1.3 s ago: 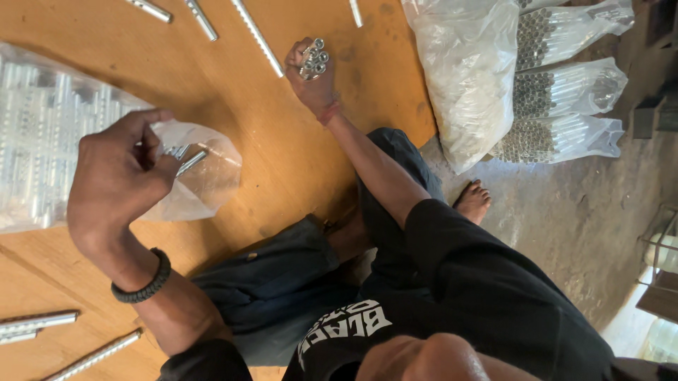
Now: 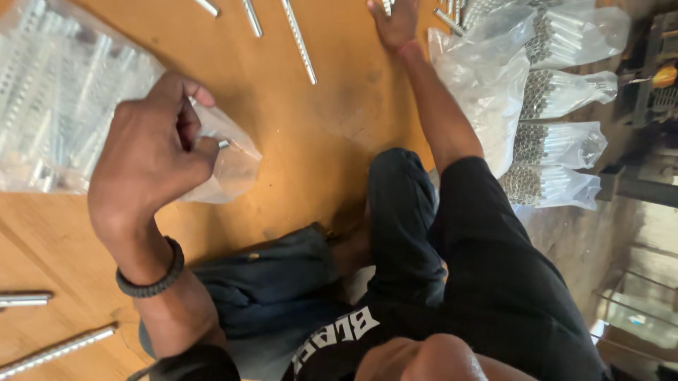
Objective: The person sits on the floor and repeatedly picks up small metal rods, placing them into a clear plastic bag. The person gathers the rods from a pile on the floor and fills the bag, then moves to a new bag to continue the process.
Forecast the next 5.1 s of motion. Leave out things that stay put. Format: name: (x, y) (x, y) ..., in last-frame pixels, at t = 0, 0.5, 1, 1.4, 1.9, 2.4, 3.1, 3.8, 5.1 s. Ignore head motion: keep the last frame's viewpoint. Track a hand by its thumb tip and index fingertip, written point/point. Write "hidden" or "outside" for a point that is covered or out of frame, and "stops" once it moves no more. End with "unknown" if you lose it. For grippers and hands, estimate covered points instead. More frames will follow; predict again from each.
clear plastic bag of metal rods: (90, 111) (61, 119) (42, 122) (39, 135) (46, 143) (38, 137) (88, 128) (89, 119) (52, 124)
bundle of metal rods: hidden outside outside (288, 77) (295, 114) (233, 8) (327, 65) (313, 82) (78, 116)
perforated metal rod: (207, 6) (207, 6) (207, 6) (283, 85) (288, 110) hidden hidden hidden hidden
perforated metal rod: (252, 17) (252, 17) (252, 17) (252, 17) (252, 17) (243, 49) (336, 82) hidden hidden
left hand: (209, 142)/(201, 103) (206, 147)/(204, 113) (201, 145)/(202, 112) (196, 147)/(200, 116) (199, 146)/(201, 115) (194, 139)/(194, 108) (207, 142)/(205, 109) (210, 139)/(206, 107) (197, 141)/(195, 116)

